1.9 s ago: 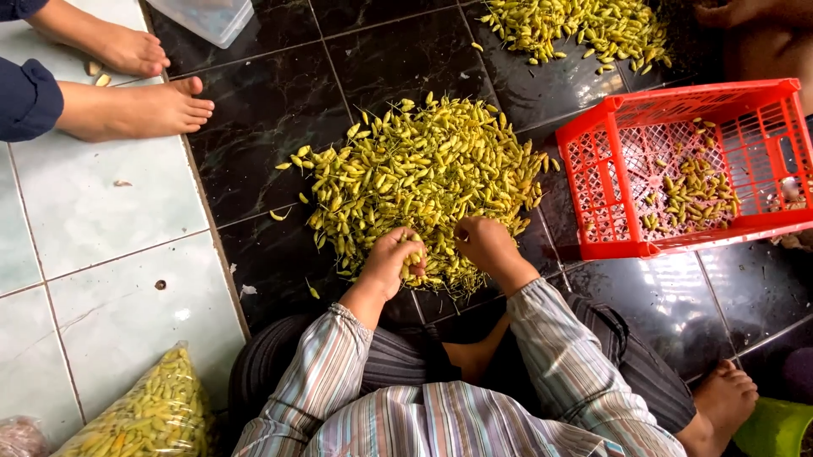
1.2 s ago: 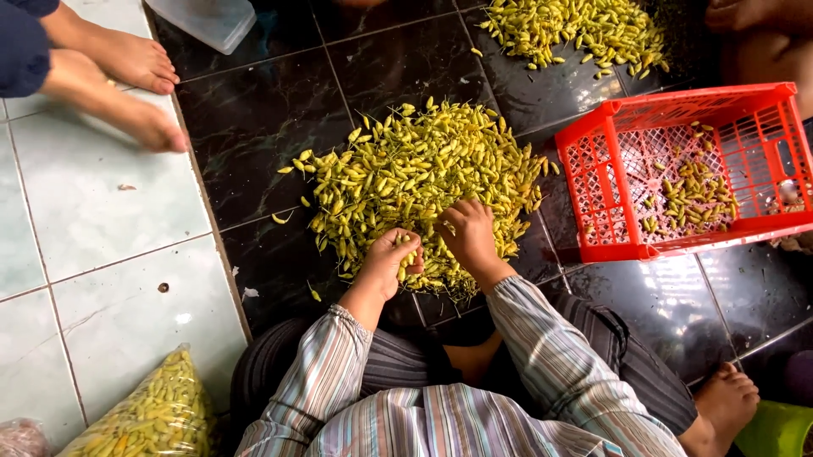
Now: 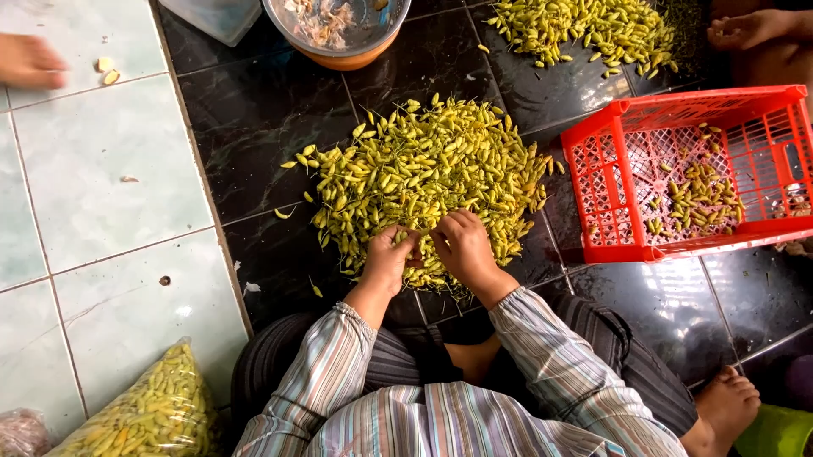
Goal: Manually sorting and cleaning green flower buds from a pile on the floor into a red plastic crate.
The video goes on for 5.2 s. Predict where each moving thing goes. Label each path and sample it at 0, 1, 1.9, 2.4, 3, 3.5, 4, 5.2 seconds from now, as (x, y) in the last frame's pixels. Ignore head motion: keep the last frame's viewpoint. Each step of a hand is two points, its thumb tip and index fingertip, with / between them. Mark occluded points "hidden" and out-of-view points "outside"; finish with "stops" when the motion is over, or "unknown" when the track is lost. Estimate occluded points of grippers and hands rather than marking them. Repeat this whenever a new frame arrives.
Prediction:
handful of green buds: (409, 249) (405, 251) (411, 260) (414, 264) (397, 248) (392, 250) (403, 254) (389, 244)
left hand: (418, 232)/(415, 233) (408, 229)/(409, 228) (430, 245)/(424, 240) (431, 245)/(427, 245) (408, 224)/(405, 223) (396, 226)/(396, 216) (412, 229)/(414, 221) (395, 223)/(389, 223)
right hand: (431, 230)/(441, 235) (457, 237)/(456, 228) (427, 238)/(435, 237) (425, 235)/(435, 242) (456, 249)/(460, 246) (422, 242)/(421, 238) (433, 241)/(434, 240) (419, 276)/(421, 282)

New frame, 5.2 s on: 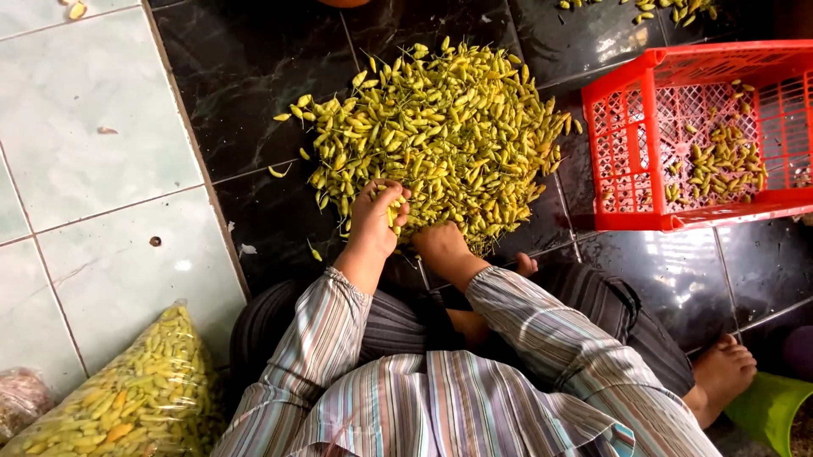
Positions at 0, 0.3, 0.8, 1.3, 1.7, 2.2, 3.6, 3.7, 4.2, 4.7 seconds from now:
handful of green buds: (394, 209) (397, 211) (410, 223) (408, 214) (401, 208) (410, 206) (494, 234) (499, 235) hidden hidden
left hand: (400, 187)/(395, 187) (410, 196)/(408, 193) (430, 211)/(426, 207) (424, 203)/(420, 200) (418, 195)/(414, 191) (432, 196)/(427, 196) (548, 323)/(541, 302) (542, 325)/(537, 305) (385, 273)/(381, 279) (401, 215)/(398, 221)
right hand: (424, 243)/(426, 249) (432, 239)/(436, 237) (448, 214)/(450, 212) (442, 203)/(446, 202) (453, 194)/(457, 194) (458, 186)/(421, 191) (506, 225)/(489, 221) (521, 217)/(501, 214) (808, 188)/(717, 159) (470, 179)/(477, 167)

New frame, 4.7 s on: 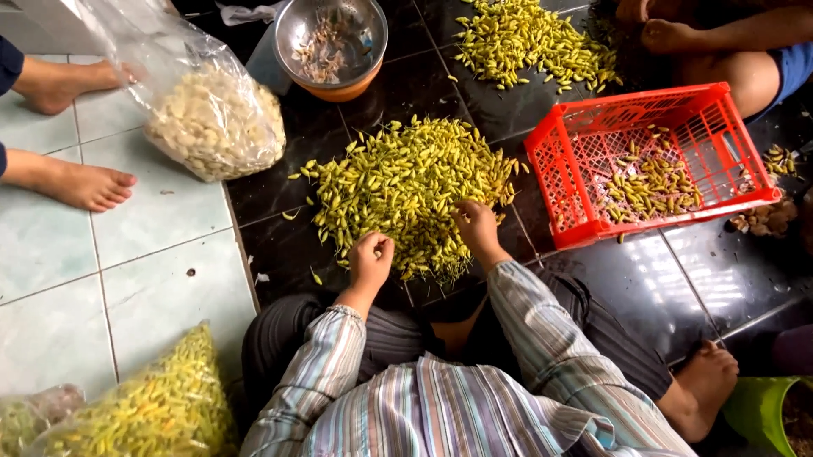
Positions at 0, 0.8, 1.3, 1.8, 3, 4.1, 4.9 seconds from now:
left hand: (392, 239)/(390, 244) (410, 223)/(407, 208) (411, 226)/(410, 224) (383, 208)/(388, 210) (396, 218)/(399, 219) (412, 229)/(412, 223) (409, 230)/(409, 225)
right hand: (448, 213)/(453, 203) (421, 211)/(422, 213) (416, 215)/(421, 215) (419, 225)/(425, 213) (425, 213)/(427, 210) (414, 222)/(420, 226) (421, 226)/(428, 228)

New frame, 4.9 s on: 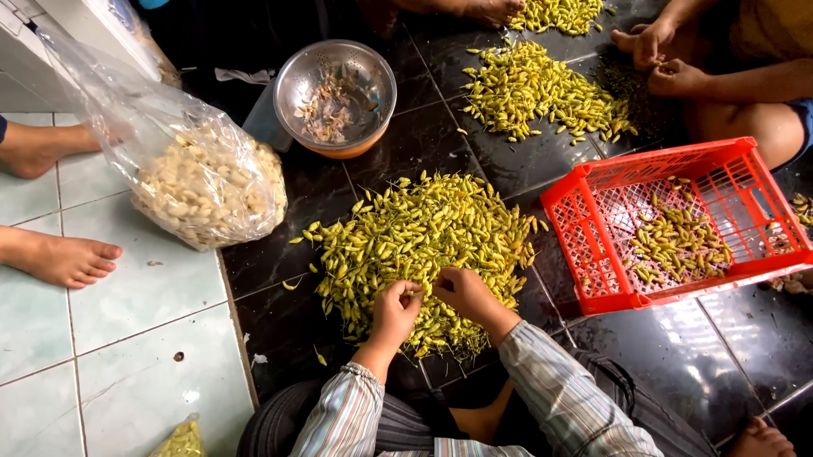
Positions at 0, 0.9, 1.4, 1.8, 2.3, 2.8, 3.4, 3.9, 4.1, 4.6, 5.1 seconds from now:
left hand: (422, 297)/(421, 292) (400, 287)/(403, 288) (425, 304)/(421, 299) (406, 291)/(406, 292) (396, 288)/(396, 288) (410, 290)/(409, 293) (411, 298)/(410, 293) (391, 289)/(397, 285) (399, 290)/(399, 290) (417, 293)/(415, 293) (418, 298)/(413, 299)
right hand: (434, 292)/(441, 294) (445, 276)/(449, 269) (416, 293)/(422, 291) (430, 293)/(434, 288) (431, 298)/(430, 282) (418, 296)/(421, 291) (419, 297)/(423, 294) (426, 312)/(432, 305) (424, 310)/(427, 308) (415, 286)/(421, 286) (414, 285)/(418, 282)

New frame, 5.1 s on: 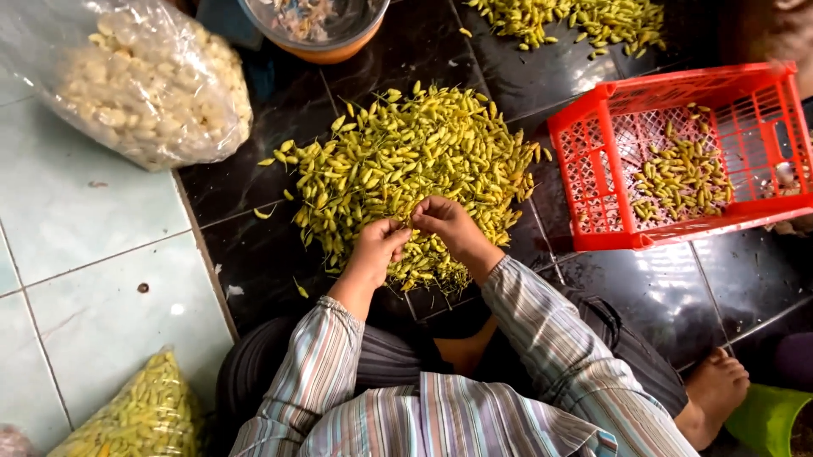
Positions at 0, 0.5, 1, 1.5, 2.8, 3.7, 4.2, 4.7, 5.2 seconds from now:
left hand: (411, 231)/(406, 232) (412, 227)/(407, 230) (396, 221)/(399, 215) (367, 207)/(402, 214) (409, 227)/(406, 228) (380, 216)/(381, 218) (380, 216)/(387, 221) stops
right hand: (408, 218)/(413, 215) (419, 215)/(421, 211) (413, 231)/(420, 223) (422, 216)/(423, 211) (405, 222)/(412, 224) (421, 247)/(427, 242) (430, 225)/(431, 221) (435, 229)/(437, 229) (432, 232)/(437, 223)

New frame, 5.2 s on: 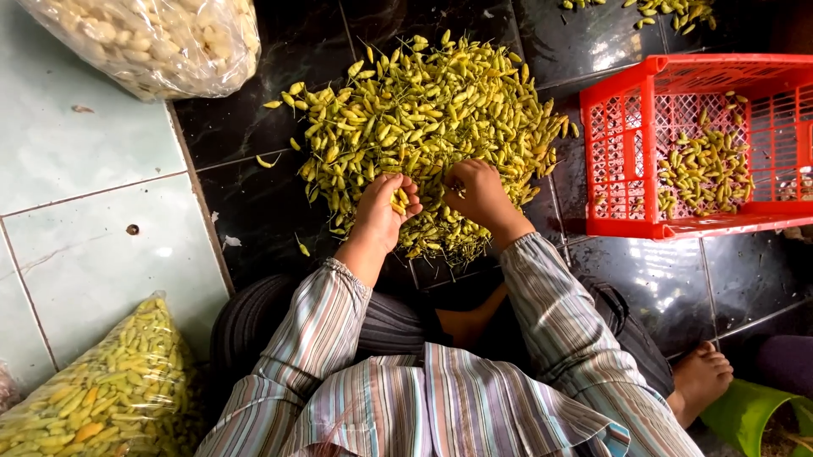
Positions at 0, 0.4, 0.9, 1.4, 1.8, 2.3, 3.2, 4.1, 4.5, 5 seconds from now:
left hand: (399, 172)/(405, 179) (406, 175)/(409, 180) (422, 189)/(418, 187) (417, 182)/(415, 185) (424, 188)/(423, 191) (423, 186)/(423, 192) (396, 175)/(403, 178) (423, 188)/(422, 187) (415, 180)/(416, 183) (399, 173)/(399, 177)
right hand: (444, 194)/(450, 184) (442, 184)/(444, 171) (429, 189)/(430, 175) (438, 177)/(438, 155) (423, 195)/(431, 195) (422, 185)/(431, 187) (438, 190)/(441, 186) (432, 195)/(432, 193) (434, 184)/(439, 183) (434, 201)/(438, 195)

